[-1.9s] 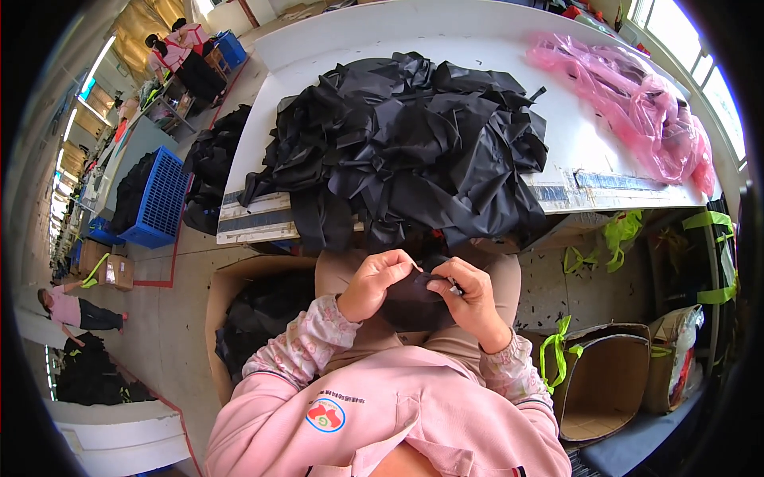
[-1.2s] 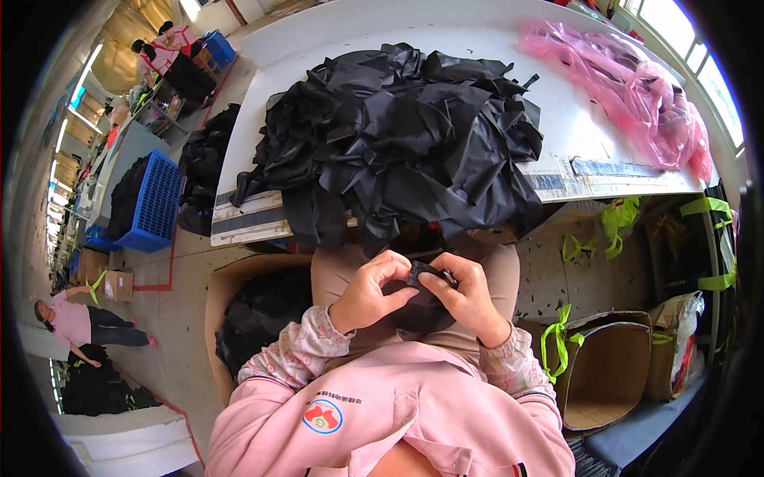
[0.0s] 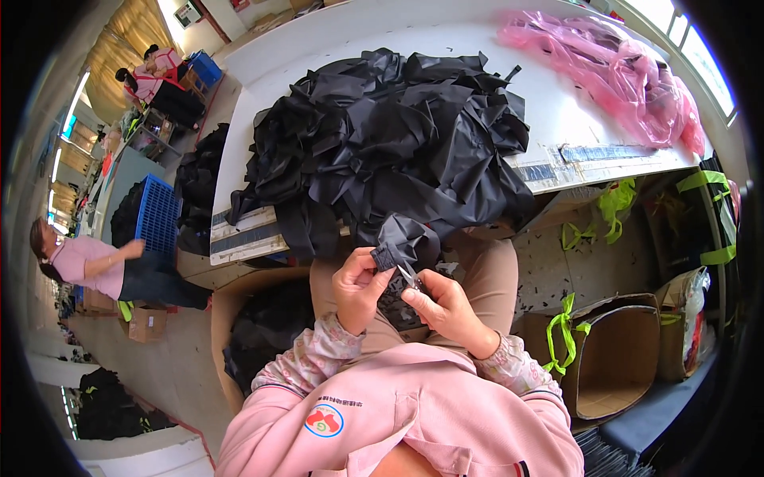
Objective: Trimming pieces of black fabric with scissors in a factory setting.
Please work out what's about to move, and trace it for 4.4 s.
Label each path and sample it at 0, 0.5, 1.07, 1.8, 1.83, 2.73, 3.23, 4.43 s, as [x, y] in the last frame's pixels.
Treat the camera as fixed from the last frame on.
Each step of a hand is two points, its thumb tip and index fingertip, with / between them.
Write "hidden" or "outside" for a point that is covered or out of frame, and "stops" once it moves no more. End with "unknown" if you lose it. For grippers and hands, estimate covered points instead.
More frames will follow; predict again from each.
small thread snips: [413, 283] [413, 280] [416, 280] [431, 289] [431, 289] [434, 299] [422, 320] [427, 295]
black fabric piece: [402, 248] [405, 248] [405, 251] [412, 297] [412, 297] [416, 322] [402, 341] [412, 295]
left hand: [391, 271]/[390, 262] [396, 280]/[395, 273] [399, 286]/[399, 280] [402, 300]/[406, 292] [402, 301]/[407, 293] [394, 312]/[398, 307] [391, 327]/[404, 329] [405, 291]/[411, 285]
right hand: [402, 295]/[416, 302] [397, 293]/[419, 291] [401, 290]/[421, 291] [422, 306]/[439, 294] [422, 307]/[439, 293] [430, 318]/[445, 305] [422, 337]/[432, 319] [418, 311]/[434, 293]

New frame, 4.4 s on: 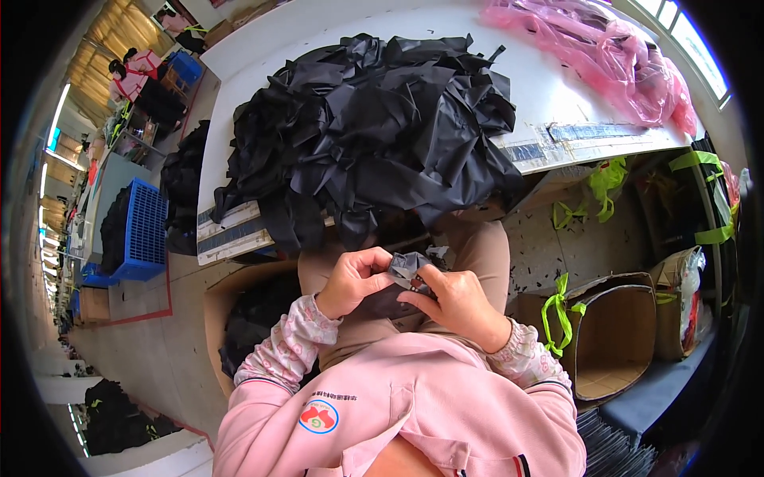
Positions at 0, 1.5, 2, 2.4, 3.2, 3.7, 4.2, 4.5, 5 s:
small thread snips: [415, 283] [424, 264] [420, 288] [442, 254] [530, 169] [530, 206] [511, 214] [500, 219] [484, 226]
black fabric piece: [400, 284] [308, 326] stops
black fabric piece: hidden hidden [343, 159] [365, 195] [457, 159] [446, 244] [391, 215] [392, 236] [431, 242]
left hand: [393, 280]/[399, 273] [279, 352]/[277, 344] [341, 149]/[332, 146] [350, 196]/[349, 198] [349, 132]/[345, 130] [432, 279]/[451, 250] [368, 218]/[368, 216] [391, 235]/[381, 226] [388, 246]/[391, 240]
right hand: [407, 299]/[422, 280] [421, 279]/[432, 263] [414, 299]/[425, 287] [424, 254]/[433, 239] [488, 161]/[503, 136] [495, 195]/[501, 174] [437, 235]/[439, 219] [398, 265]/[410, 231] [450, 229]/[450, 209]

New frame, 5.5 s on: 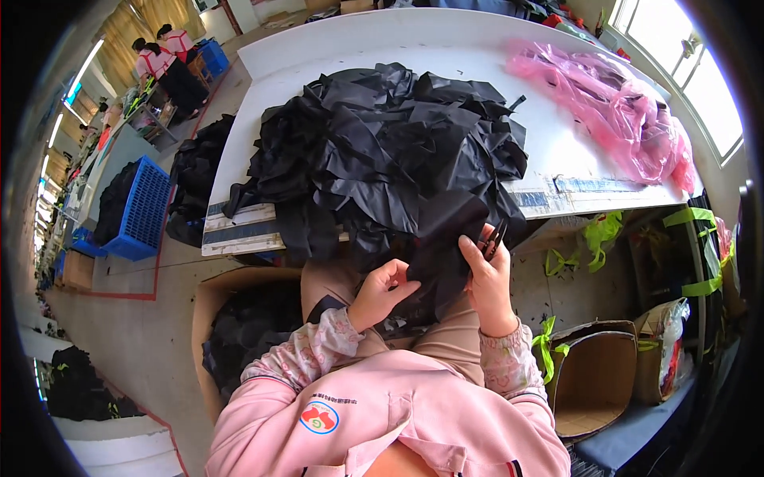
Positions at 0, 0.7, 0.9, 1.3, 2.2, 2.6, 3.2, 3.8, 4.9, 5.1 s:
small thread snips: [493, 241] [493, 244] [485, 252] [466, 268] [486, 266] [468, 292] [452, 287] [452, 293] [451, 287] [459, 268]
black fabric piece: [444, 248] [453, 284] [423, 286] [418, 253] [417, 261] [416, 277] [411, 289] [412, 299] [416, 302] [411, 313]
left hand: [417, 283]/[418, 274] [436, 296]/[440, 296] [401, 259]/[409, 259] [405, 267]/[415, 262] [386, 265]/[395, 262] [392, 263]/[401, 275] [412, 295]/[407, 274] [405, 293]/[409, 284] [411, 304]/[415, 295] [412, 302]/[419, 290]
right hand: [466, 239]/[469, 230] [472, 244]/[475, 232] [467, 251]/[468, 238] [436, 267]/[459, 242] [461, 264]/[461, 253] [445, 277]/[456, 253] [428, 285]/[438, 279] [424, 292]/[433, 280] [424, 286]/[430, 284] [428, 284]/[430, 270]

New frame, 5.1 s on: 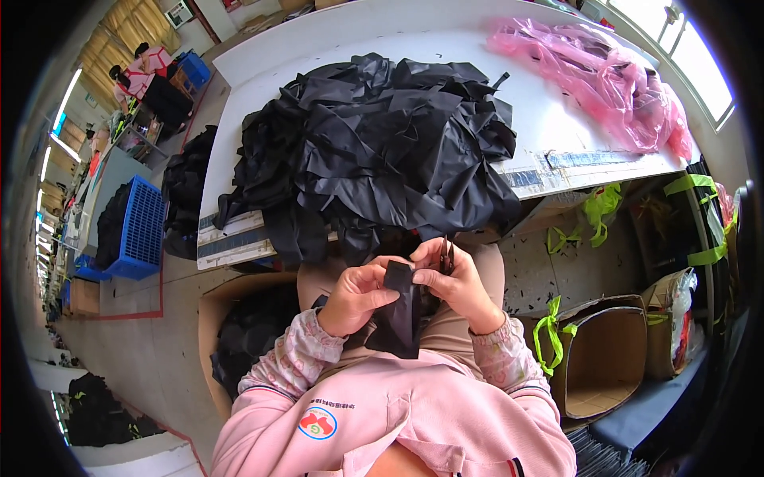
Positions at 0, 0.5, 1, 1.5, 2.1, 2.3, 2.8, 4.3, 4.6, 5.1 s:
small thread snips: [446, 256] [423, 266] [404, 283] [412, 285] [417, 283] [421, 286] [422, 296] [422, 314] [413, 323] [412, 324]
black fabric piece: [400, 308] [389, 266] [390, 260] [391, 265] [394, 272] [397, 292] [397, 315] [386, 333] [385, 341] [383, 346]
left hand: [400, 296]/[406, 284] [386, 276]/[386, 268] [390, 282]/[387, 276] [394, 288]/[391, 279] [394, 293]/[395, 283] [392, 294]/[395, 284] [395, 310]/[399, 305] [380, 324]/[382, 320] [381, 331]/[383, 329] [383, 336]/[382, 335]
right hand: [415, 276]/[416, 261] [411, 283]/[416, 285] [392, 298]/[408, 295] [396, 296]/[410, 292] [402, 296]/[418, 299] [412, 300]/[425, 300] [415, 314]/[437, 303] [423, 331]/[436, 315] [415, 340]/[425, 322] [414, 341]/[424, 323]

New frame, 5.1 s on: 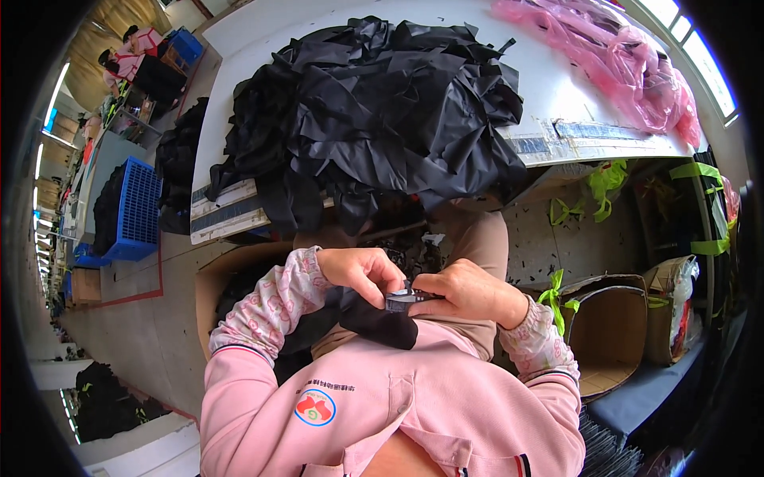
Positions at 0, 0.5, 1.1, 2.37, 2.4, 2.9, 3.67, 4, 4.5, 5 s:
small thread snips: [413, 296] [433, 268] [426, 263] [447, 240] [443, 241] [429, 251] [418, 267] [448, 260] [383, 211] [464, 207]
black fabric piece: [382, 320] [404, 266] [404, 266] [260, 332] [260, 332] hidden hidden hidden hidden hidden
black fabric piece: hidden hidden hidden hidden hidden hidden [322, 136] [331, 140] [306, 208] [391, 234]
left hand: [381, 308]/[381, 307] [396, 261]/[395, 259] [402, 266]/[404, 261] [309, 350]/[300, 332] [329, 353]/[318, 335] [291, 351]/[278, 358] [303, 150]/[298, 123] [303, 95]/[300, 96] [274, 153]/[281, 148] [368, 241]/[373, 182]
right hand: [415, 315]/[426, 295] [425, 286]/[444, 273] [419, 285]/[436, 273] [438, 251]/[454, 251] [435, 252]/[451, 251] [424, 264]/[436, 259] [411, 276]/[422, 268] [434, 269]/[441, 265] [365, 221]/[375, 185] [438, 206]/[436, 190]

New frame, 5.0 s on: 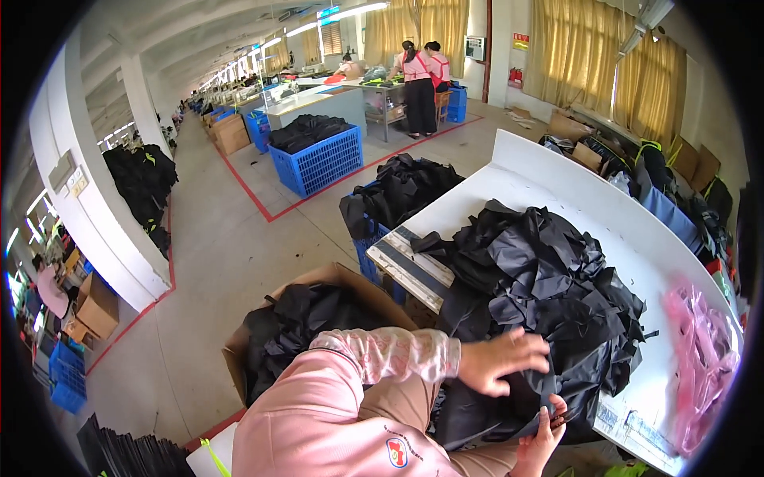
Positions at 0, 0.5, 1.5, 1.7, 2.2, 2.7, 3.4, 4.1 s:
small thread snips: [557, 421] [571, 428] [564, 442] [583, 440] [599, 444] [540, 424] stops
black fabric piece: [507, 399] [530, 430] [534, 406] [551, 398] [555, 415] [544, 401] [536, 398] [513, 416]
left hand: [504, 392]/[547, 368] [530, 434]/[537, 422] [523, 397]/[529, 392] [527, 412]/[548, 387] [530, 399]/[548, 367] [527, 404]/[551, 396] [521, 400]/[528, 397] [509, 421]/[521, 413]
right hand: [547, 408]/[554, 399] [562, 416]/[558, 413] [557, 426]/[555, 424] [582, 422]/[582, 420] [592, 427]/[598, 422] [533, 411]/[554, 401] [529, 415]/[535, 415] [526, 415]/[534, 419]

